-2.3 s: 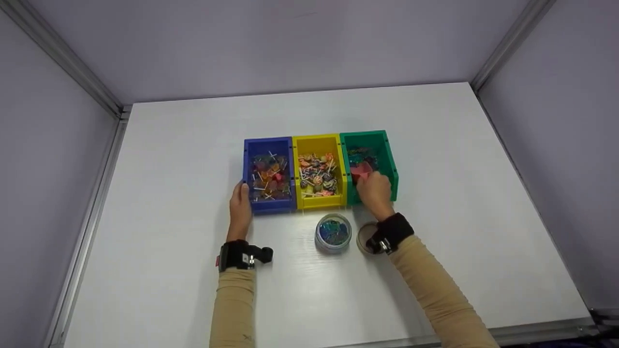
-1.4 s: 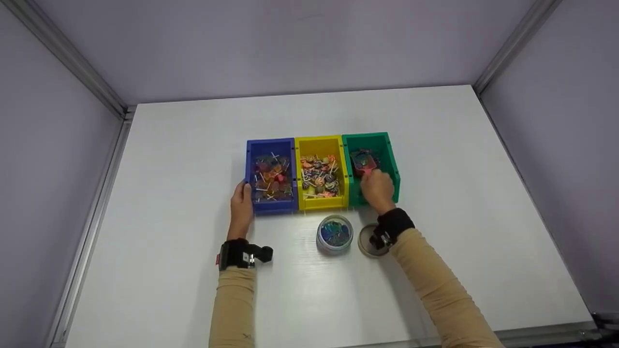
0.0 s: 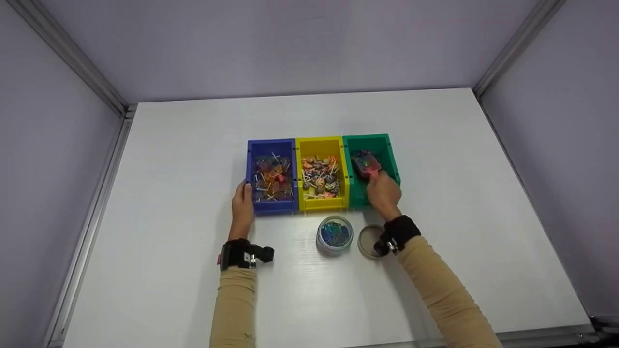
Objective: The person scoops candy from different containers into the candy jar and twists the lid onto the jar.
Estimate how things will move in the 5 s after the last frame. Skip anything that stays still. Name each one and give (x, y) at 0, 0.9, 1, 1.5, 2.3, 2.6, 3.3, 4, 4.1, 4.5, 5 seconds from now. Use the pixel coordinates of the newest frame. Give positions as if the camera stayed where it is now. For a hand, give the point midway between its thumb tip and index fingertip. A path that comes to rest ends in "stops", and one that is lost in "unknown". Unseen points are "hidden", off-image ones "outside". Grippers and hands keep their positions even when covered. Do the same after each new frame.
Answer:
pink plastic scoop: (369, 169) (373, 169) (374, 169) (376, 176) (378, 185) (377, 189) (373, 217) (372, 225) stops
right hand: (374, 178) (380, 179) (381, 181) (385, 188) (390, 194) (391, 198) (387, 221) (387, 226) (388, 226) (387, 225) (383, 223)

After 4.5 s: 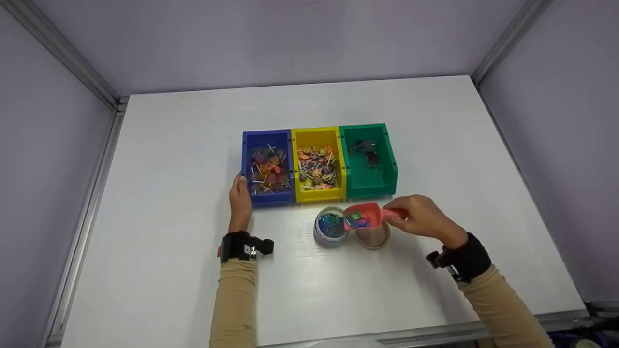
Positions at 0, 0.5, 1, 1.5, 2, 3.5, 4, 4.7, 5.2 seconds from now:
pink plastic scoop: (368, 216) (366, 215) (367, 215) (375, 206) (382, 194) hidden hidden hidden (373, 177)
right hand: (384, 215) (380, 214) (381, 214) (392, 206) (397, 196) (381, 168) stops

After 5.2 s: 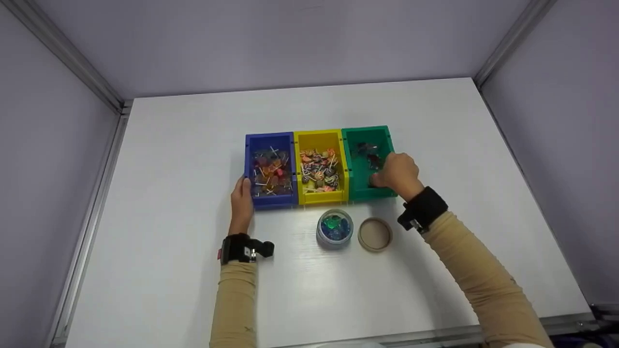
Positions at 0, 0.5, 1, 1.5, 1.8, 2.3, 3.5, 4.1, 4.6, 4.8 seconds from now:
pink plastic scoop: (375, 180) (375, 175) (376, 166) (375, 162) (375, 161) (376, 162) (377, 161) (379, 157) (383, 165) (383, 168)
right hand: (382, 174) (379, 174) (380, 172) (380, 171) (378, 172) (377, 173) (379, 172) (384, 171) (393, 178) (394, 180)

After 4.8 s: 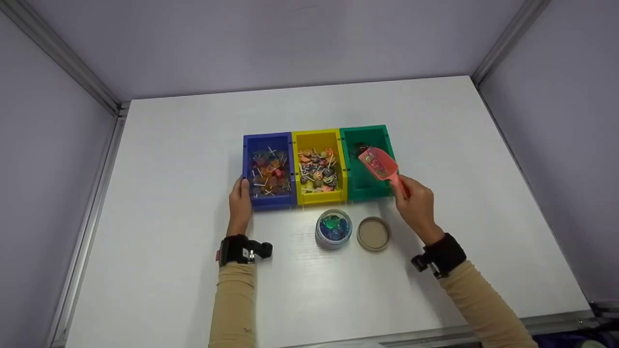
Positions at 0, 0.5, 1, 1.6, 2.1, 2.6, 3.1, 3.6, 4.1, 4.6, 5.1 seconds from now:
pink plastic scoop: (381, 167) (381, 175) (376, 188) (371, 203) (370, 214) (368, 216) (366, 217) (362, 217) (361, 218) (368, 211) (381, 192)
right hand: (393, 179) (395, 184) (391, 193) (386, 206) (386, 215) (383, 216) (380, 217) (377, 218) (377, 218) (386, 213) (397, 196)

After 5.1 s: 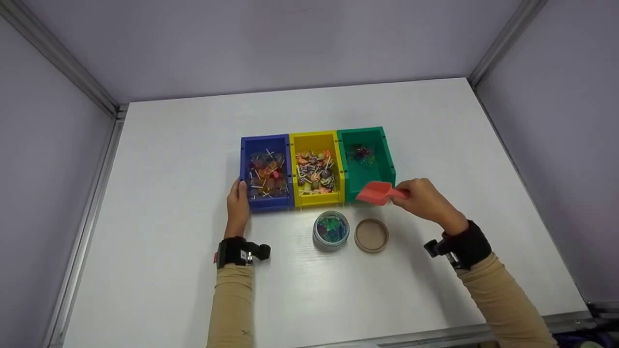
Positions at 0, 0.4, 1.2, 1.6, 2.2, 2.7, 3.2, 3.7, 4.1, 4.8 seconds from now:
pink plastic scoop: (378, 193) (381, 184) (377, 177) (375, 177) (373, 172) (373, 165) (371, 162) stops
right hand: (394, 198) (392, 191) (383, 184) (383, 182) (380, 177) (378, 173) (376, 171) stops

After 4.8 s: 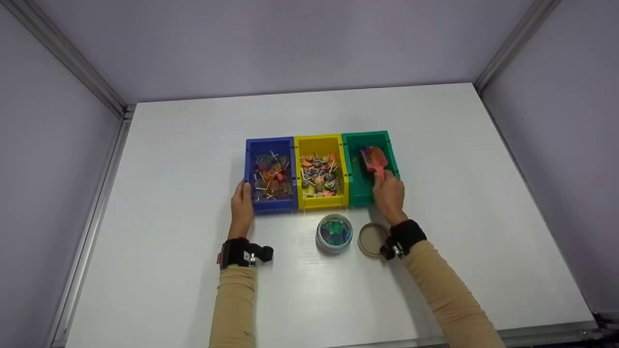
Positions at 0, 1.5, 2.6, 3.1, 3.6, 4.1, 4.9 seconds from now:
pink plastic scoop: (376, 162) (386, 169) (391, 177) (385, 188) (377, 206) (369, 221) (357, 227)
right hand: (378, 173) (390, 180) (402, 189) (400, 199) (394, 213) (385, 225) (374, 227)

